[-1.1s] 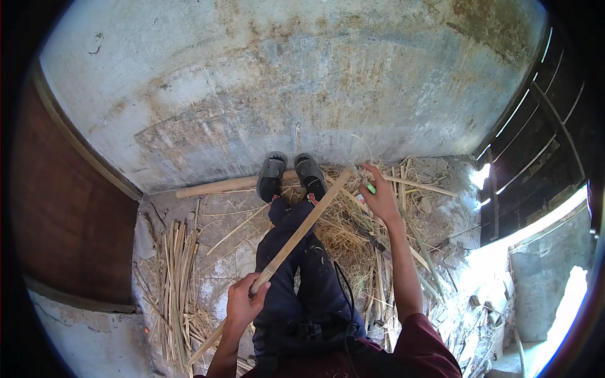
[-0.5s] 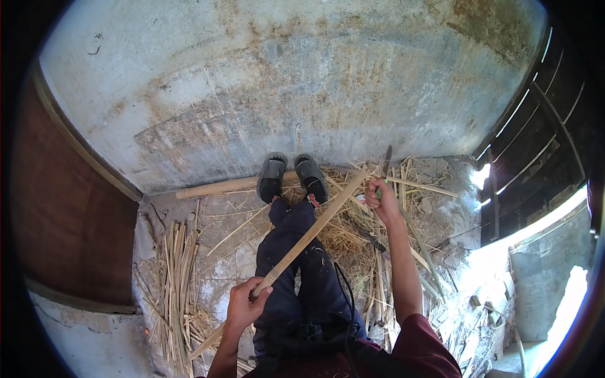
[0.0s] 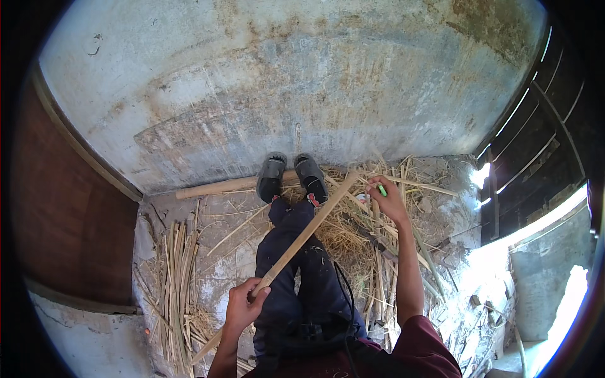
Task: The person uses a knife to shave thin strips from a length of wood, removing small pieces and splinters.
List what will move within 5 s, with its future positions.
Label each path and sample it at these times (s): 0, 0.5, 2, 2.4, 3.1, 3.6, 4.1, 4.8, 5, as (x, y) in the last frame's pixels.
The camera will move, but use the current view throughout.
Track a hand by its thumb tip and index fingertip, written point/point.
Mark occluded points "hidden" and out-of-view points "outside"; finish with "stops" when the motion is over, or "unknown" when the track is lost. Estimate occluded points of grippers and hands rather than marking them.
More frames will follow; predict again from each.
long bamboo strip: (285, 259) (290, 239) (312, 226) (311, 227) (304, 230) (314, 232) (309, 234) (321, 234) (318, 233)
green-handled knife: (376, 185) (333, 217) (319, 234) (322, 234) (302, 248) (309, 242) (325, 233) (309, 250) (326, 232)
left hand: (268, 289)/(263, 284) (271, 280)/(278, 281) (281, 275)/(296, 283) (280, 277)/(294, 286) (278, 280)/(291, 287) (286, 284)/(296, 282) (283, 287)/(292, 282) (292, 287)/(301, 281) (290, 289)/(299, 283)
right hand: (367, 188)/(369, 183) (338, 224)/(343, 211) (334, 247)/(326, 241) (336, 244)/(331, 239) (322, 259)/(313, 249) (323, 255)/(318, 250) (340, 240)/(337, 238) (324, 260)/(316, 255) (335, 245)/(332, 242)

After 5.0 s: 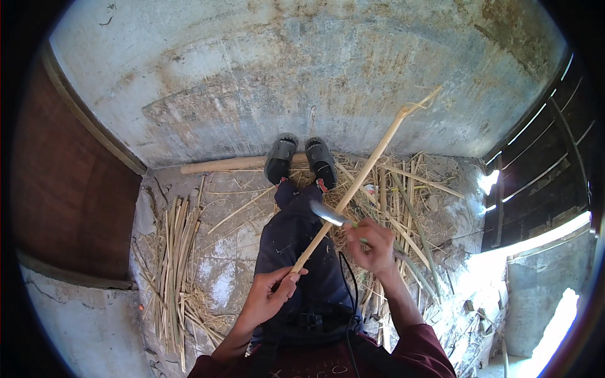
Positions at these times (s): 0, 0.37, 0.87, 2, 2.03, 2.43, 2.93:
long bamboo strip: (331, 221) (328, 222) (332, 222) (329, 221) (329, 221) (317, 233) (328, 222)
green-handled knife: (340, 220) (321, 242) (326, 237) (336, 222) (336, 222) (399, 180) (318, 230)
left hand: (297, 277)/(306, 272) (295, 273)/(307, 273) (298, 274)/(310, 276) (294, 275)/(303, 274) (294, 275)/(303, 274) (283, 284)/(293, 286) (293, 274)/(303, 272)
right hand: (347, 235)/(345, 232) (337, 251)/(332, 246) (339, 249)/(332, 242) (347, 237)/(341, 231) (348, 237)/(342, 231) (397, 199)/(395, 197) (335, 246)/(329, 238)

